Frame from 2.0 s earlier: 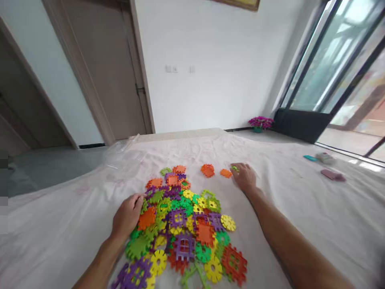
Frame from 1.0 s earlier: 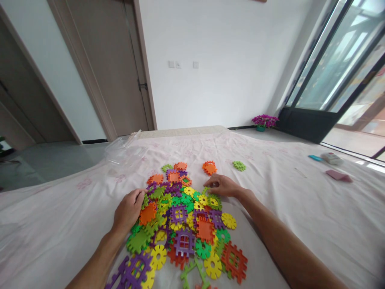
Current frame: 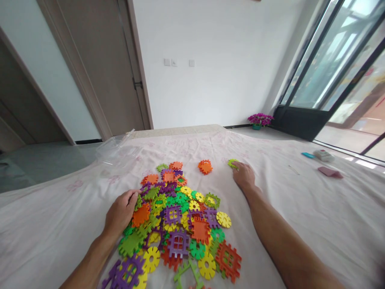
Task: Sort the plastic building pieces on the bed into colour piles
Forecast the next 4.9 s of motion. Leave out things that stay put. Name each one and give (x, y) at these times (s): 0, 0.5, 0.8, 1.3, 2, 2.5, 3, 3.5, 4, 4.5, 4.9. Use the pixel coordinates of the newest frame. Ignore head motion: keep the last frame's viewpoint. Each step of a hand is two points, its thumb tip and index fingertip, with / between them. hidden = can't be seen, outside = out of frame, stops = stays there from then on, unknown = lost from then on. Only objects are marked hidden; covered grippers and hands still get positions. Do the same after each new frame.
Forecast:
lime green window piece: (212, 201) (212, 201) (213, 198) (233, 164) (227, 160) stops
yellow flower disc: (200, 197) (200, 197) (200, 197) (200, 197) (200, 197) (200, 197) (211, 187) (238, 174) stops
yellow flower disc: hidden hidden hidden (200, 197) (200, 197) (200, 197) (200, 197) (200, 197) (200, 196) (203, 196) (228, 170)
right hand: (235, 168)/(231, 164) (217, 199)/(208, 189) (213, 196)/(211, 192) (236, 167)/(234, 163) (228, 164)/(230, 160) (211, 192)/(209, 190) (213, 186)/(214, 185) (242, 172)/(242, 172) (202, 199)/(200, 193) (204, 201)/(205, 194) (230, 169)/(231, 170)

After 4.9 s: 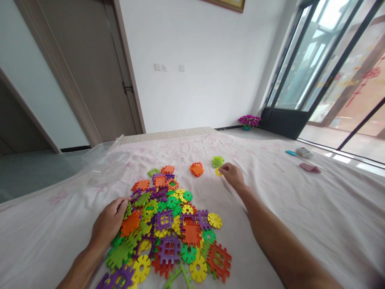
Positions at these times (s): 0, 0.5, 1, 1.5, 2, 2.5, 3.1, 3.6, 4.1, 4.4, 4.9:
yellow flower disc: (218, 171) (226, 174) (226, 174) hidden hidden hidden hidden hidden hidden hidden hidden
yellow flower disc: (180, 193) (180, 193) (186, 194) (221, 171) (226, 175) (226, 175) hidden hidden hidden hidden hidden
yellow flower disc: hidden hidden hidden (189, 196) (189, 196) (188, 196) (221, 172) (225, 175) stops
right hand: (221, 170)/(222, 171) (197, 181)/(196, 182) (186, 192)/(184, 193) (223, 169)/(222, 169) (198, 184)/(196, 182) (190, 194)/(191, 192) (223, 170)/(222, 169) (202, 180)/(199, 180) (178, 202)/(177, 194) (177, 205)/(175, 194) (178, 203)/(175, 192)

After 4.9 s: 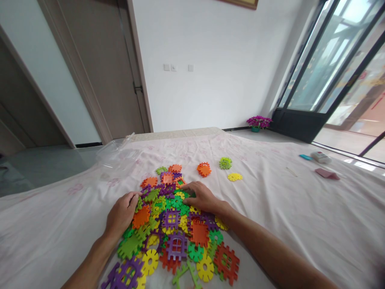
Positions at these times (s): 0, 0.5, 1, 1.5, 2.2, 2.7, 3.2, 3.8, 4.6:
yellow flower disc: (180, 194) (180, 194) (180, 194) (180, 194) (182, 194) (201, 176) (229, 175) stops
right hand: (185, 202)/(182, 191) (187, 199)/(186, 193) (182, 198)/(186, 197) (182, 197)/(180, 191) (187, 193)/(188, 194) (207, 175)/(208, 178) (233, 174)/(234, 177) (207, 193)/(205, 191) (201, 212)/(201, 204)

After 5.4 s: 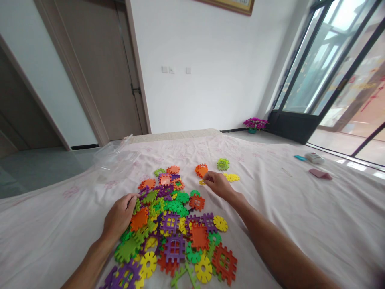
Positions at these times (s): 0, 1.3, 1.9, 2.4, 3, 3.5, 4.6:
orange-red window piece: (197, 202) (197, 202) (197, 202) (196, 202) (197, 199) (197, 193) (198, 190)
right hand: (206, 182)/(205, 182) (204, 191)/(202, 190) (201, 198)/(195, 194) (201, 197)/(196, 196) (201, 194)/(197, 194) (202, 189)/(197, 187) (205, 187)/(198, 182)

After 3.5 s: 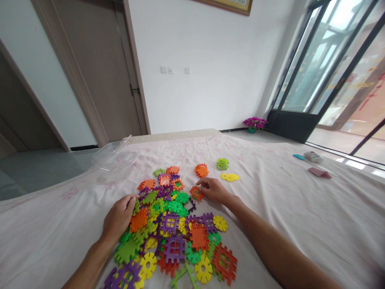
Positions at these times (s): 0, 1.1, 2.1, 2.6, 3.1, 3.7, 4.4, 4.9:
orange-red window piece: (197, 193) (197, 190) (197, 192) (197, 192) (197, 192) (197, 192) (197, 191) (204, 178)
right hand: (202, 189)/(197, 187) (204, 187)/(198, 182) (204, 188)/(198, 186) (203, 188)/(198, 187) (203, 188)/(198, 188) (203, 188)/(198, 188) (204, 187)/(198, 181) (211, 176)/(208, 171)

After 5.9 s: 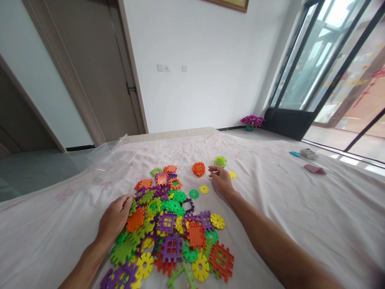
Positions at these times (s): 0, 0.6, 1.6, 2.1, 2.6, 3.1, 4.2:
right hand: (213, 174)/(209, 168) (197, 195)/(190, 192) (197, 190)/(193, 192) (198, 190)/(194, 192) (197, 190)/(194, 192) (198, 189)/(194, 191) (189, 201)/(187, 197)

